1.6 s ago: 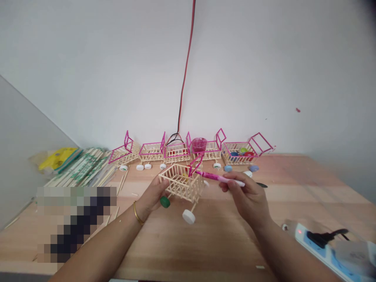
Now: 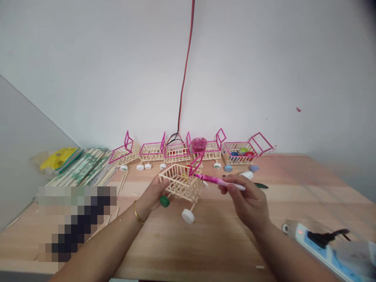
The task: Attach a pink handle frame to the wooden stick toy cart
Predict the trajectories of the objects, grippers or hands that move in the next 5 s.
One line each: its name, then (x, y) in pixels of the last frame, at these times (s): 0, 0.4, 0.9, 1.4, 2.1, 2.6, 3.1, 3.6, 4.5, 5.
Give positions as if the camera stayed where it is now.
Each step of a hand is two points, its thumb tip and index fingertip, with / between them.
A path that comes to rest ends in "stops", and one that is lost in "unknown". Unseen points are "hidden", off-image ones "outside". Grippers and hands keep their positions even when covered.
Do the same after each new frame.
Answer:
pink and white paintbrush: (222, 183) (222, 182) (223, 175) (222, 179) (222, 178) (223, 177) (224, 175) (223, 178) (221, 181) (226, 180)
left hand: (169, 181)/(178, 168) (170, 181)/(178, 169) (170, 181)/(178, 168) (171, 181)/(179, 170) (170, 181)/(178, 170) (171, 182)/(179, 171) (172, 182)/(179, 171) (174, 184)/(181, 174) (176, 185)/(183, 177) (172, 182)/(180, 175)
right hand: (226, 183)/(222, 179) (228, 182)/(223, 178) (228, 178)/(224, 175) (228, 180)/(224, 176) (227, 179)/(224, 176) (228, 178)/(225, 176) (230, 175)/(226, 174) (227, 177)/(223, 176) (226, 180)/(223, 180) (229, 180)/(226, 179)

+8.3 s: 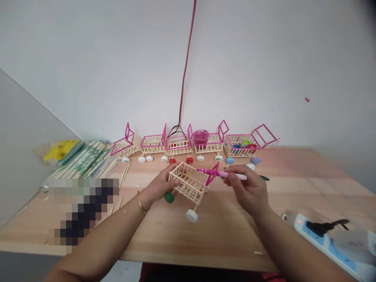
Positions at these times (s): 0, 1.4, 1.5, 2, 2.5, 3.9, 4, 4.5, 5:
wooden stick toy cart with pink handle and green and white wheels: (189, 183) (186, 178) (186, 178) (187, 177) (185, 170) (188, 174) (188, 174) (185, 170) (192, 175)
pink and white paintbrush: (222, 174) (230, 177) (232, 175) (235, 171) (235, 155) (220, 152) (219, 152) (214, 156) (219, 158)
left hand: (182, 181)/(186, 169) (178, 175)/(184, 168) (177, 176)/(184, 168) (177, 176)/(185, 167) (180, 175)/(174, 154) (188, 185)/(178, 156) (188, 186)/(178, 156) (184, 181)/(172, 155) (174, 186)/(177, 159)
right hand: (227, 174)/(224, 172) (233, 174)/(231, 174) (235, 173)/(233, 173) (242, 171)/(238, 169) (244, 159)/(240, 158) (228, 162)/(230, 160) (227, 162)/(227, 161) (208, 183)/(212, 164) (212, 176)/(214, 163)

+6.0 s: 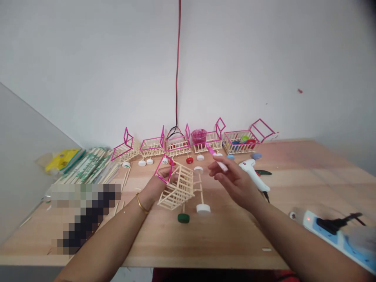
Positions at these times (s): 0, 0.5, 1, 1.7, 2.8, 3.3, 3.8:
wooden stick toy cart with pink handle and green and white wheels: (178, 186) (180, 192) (182, 192) (182, 192) (182, 181) (187, 175) (186, 189)
pink and white paintbrush: (217, 157) (213, 136) (207, 130) (199, 136) stops
white hot glue gun: (254, 174) (254, 174) (254, 174) (254, 174) (247, 170) (247, 171) (243, 161)
left hand: (182, 176)/(181, 178) (184, 179)/(183, 181) (185, 181)/(184, 182) (185, 182)/(183, 183) (184, 173)/(186, 172) (181, 173)/(186, 169) (183, 177)/(187, 176)
right hand: (216, 172)/(211, 161) (216, 137)/(211, 134) (204, 132)/(206, 125) (209, 168)/(208, 162) (250, 171)/(256, 171) (249, 175)/(256, 175) (237, 167)/(243, 171)

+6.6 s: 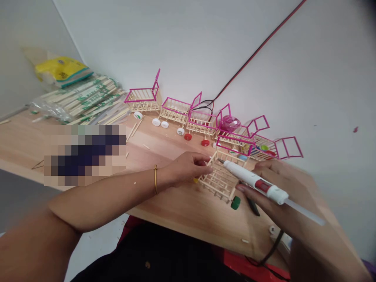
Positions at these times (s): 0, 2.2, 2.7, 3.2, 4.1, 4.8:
wooden stick toy cart with pink handle and green and white wheels: (220, 179) (220, 182) (220, 182) (220, 183) (221, 173) (198, 170)
white hot glue gun: (256, 182) hidden (249, 178) (249, 179) hidden (237, 170)
left hand: (215, 170)/(215, 167) (215, 172)/(216, 168) (216, 172)/(217, 169) (216, 173)/(216, 170) (212, 166)/(213, 167) (199, 154)/(200, 154)

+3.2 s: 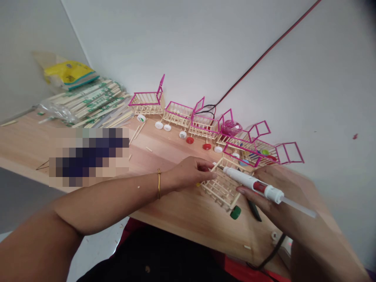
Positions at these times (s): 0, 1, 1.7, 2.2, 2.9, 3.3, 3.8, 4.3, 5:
wooden stick toy cart with pink handle and green and white wheels: (222, 187) (223, 178) (200, 174) (200, 178) (197, 183) (196, 184) (196, 184) (199, 171) (206, 165)
white hot glue gun: (254, 185) hidden (239, 174) (242, 169) (242, 169) (242, 169) (242, 169) (242, 169) hidden
left hand: (218, 177)/(219, 174) (215, 171)/(215, 172) (202, 158)/(202, 158) (204, 162)/(202, 163) (198, 168)/(198, 168) (201, 168)/(199, 171) (200, 168)/(199, 171) (210, 145)/(205, 144) (187, 174)/(205, 142)

